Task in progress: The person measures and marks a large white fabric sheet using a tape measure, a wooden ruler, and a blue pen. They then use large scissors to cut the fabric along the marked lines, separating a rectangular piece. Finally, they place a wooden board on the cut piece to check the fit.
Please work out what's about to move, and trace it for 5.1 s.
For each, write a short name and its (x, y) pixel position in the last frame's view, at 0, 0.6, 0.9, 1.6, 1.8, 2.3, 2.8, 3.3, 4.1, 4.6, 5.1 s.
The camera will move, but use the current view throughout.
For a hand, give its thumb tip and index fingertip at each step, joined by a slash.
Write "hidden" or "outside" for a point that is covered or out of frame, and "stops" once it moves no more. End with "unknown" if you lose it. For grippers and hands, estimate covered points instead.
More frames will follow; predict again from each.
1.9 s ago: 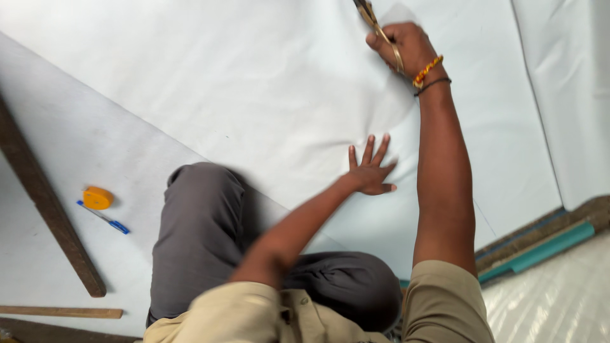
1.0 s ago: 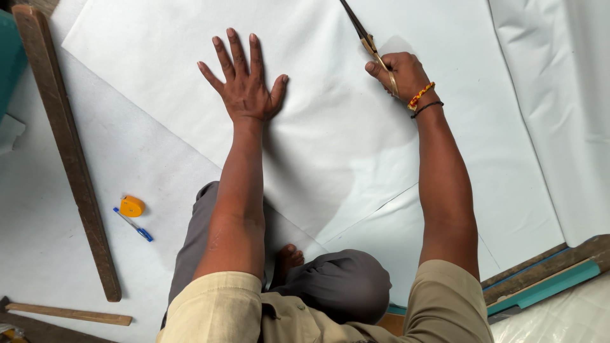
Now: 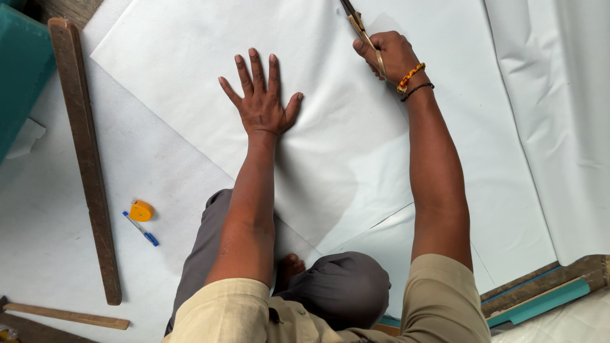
large brass-handled scissors: (359, 26) (349, 4) outside outside outside outside outside (392, 95) (422, 225) stops
small white fabric piece: (291, 129) (291, 129) (291, 129) (291, 129) (291, 129) (291, 129) (291, 129) (291, 129) (292, 143) (167, 157) outside
left hand: (302, 91)/(274, 55) (302, 92)/(275, 56) (301, 91)/(275, 54) (302, 91)/(275, 53) (302, 91)/(275, 53) (301, 91)/(275, 53) (301, 92)/(275, 55) (300, 89)/(274, 50) (237, 104)/(236, 109) outside outside
right hand: (352, 41)/(373, 65) (338, 19)/(364, 45) outside/(355, 23) outside/(347, 8) outside/(346, 6) outside/(344, 9) outside (378, 124)/(385, 129) (409, 220)/(402, 231) (408, 221)/(403, 227) (410, 221)/(402, 224)

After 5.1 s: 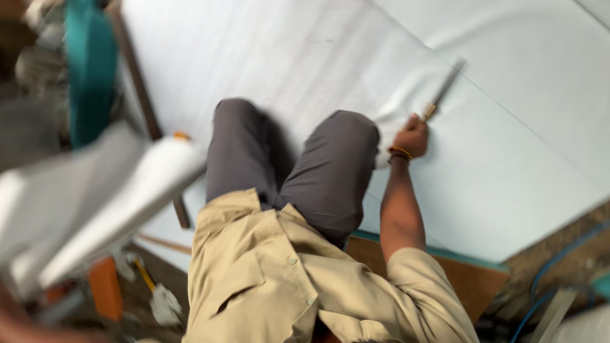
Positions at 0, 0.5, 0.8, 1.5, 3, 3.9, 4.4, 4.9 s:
large brass-handled scissors: (432, 108) (424, 109) (417, 108) (381, 122) (315, 7) (352, 18) (353, 18) (372, 33)
small white fabric piece: (95, 210) hidden hidden hidden (239, 212) stops
left hand: (44, 255)/(42, 249) (112, 137)/(98, 122) outside (482, 10)/outside outside outside stops
right hand: (418, 106)/(416, 118) (414, 107)/(413, 122) (409, 108)/(405, 124) (380, 122)/(377, 139) outside outside outside (372, 12)/(354, 0)

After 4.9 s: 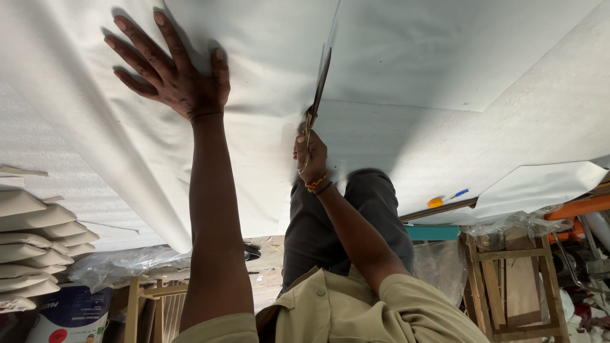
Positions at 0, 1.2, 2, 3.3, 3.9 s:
large brass-handled scissors: (312, 112) (323, 77) (334, 32) outside outside
right hand: (301, 136)/(296, 146) (312, 105)/(307, 115) (322, 56)/(316, 79) outside/(336, 14) outside

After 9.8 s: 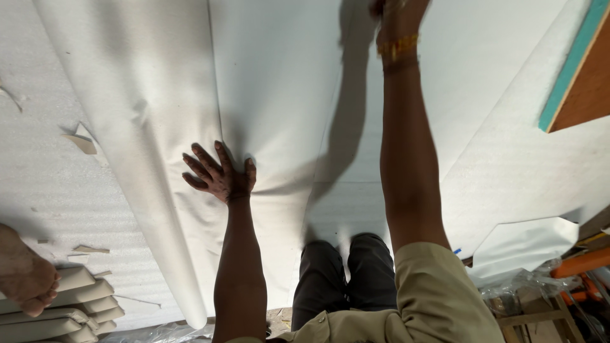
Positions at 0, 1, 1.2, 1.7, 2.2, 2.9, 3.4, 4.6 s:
large brass-handled scissors: (391, 5) (450, 198) stops
long white fabric piece: (438, 81) (438, 81) (426, 105) (446, 39) outside outside outside outside
large partly rolled white fabric sheet: (186, 138) (186, 138) (186, 138) (186, 138) (186, 138) (186, 138) (186, 138) (211, 153)
left hand: (249, 154)/(217, 141) (238, 147)/(196, 135) (272, 122)/(203, 106) (289, 123)/(215, 109) (294, 125)/(220, 108) (296, 120)/(232, 99) (297, 121)/(229, 101) (139, 90)/(95, 81)
right hand: outside/(392, 8) (436, 172)/(442, 175) (431, 155)/(440, 163) (565, 49)/(573, 32) (467, 28)/(454, 50) outside (411, 101)/(433, 102) (404, 111)/(434, 108)

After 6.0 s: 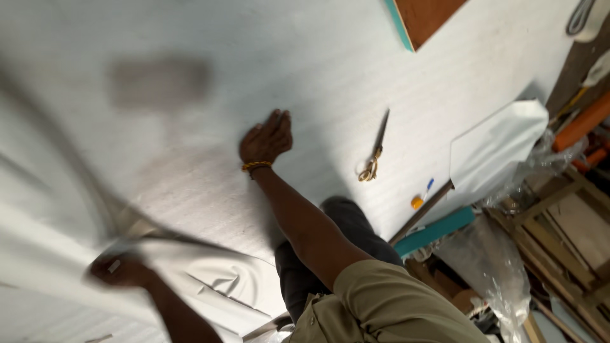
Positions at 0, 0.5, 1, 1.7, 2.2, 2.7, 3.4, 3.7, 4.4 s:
small white fabric piece: (496, 148) (496, 148) (496, 148) (496, 148) (496, 148) (496, 148) (496, 148) (504, 153) (532, 200)
large partly rolled white fabric sheet: (124, 262) (158, 279) stops
left hand: (105, 248)/(106, 250) (275, 225)/(265, 218) (309, 273)/(294, 266) (320, 305)/(308, 297) (316, 284)/(309, 291) (322, 287)/(315, 290) (326, 279)/(317, 277) (334, 270)/(324, 266) (396, 171)/(394, 153)
right hand: (261, 111)/(286, 92) (250, 118)/(276, 96) (344, 169)/(338, 152) (381, 216)/(378, 206) (397, 227)/(394, 220) (403, 229)/(400, 223) (442, 187)/(442, 178) (453, 177)/(456, 174) (467, 199)/(475, 189)

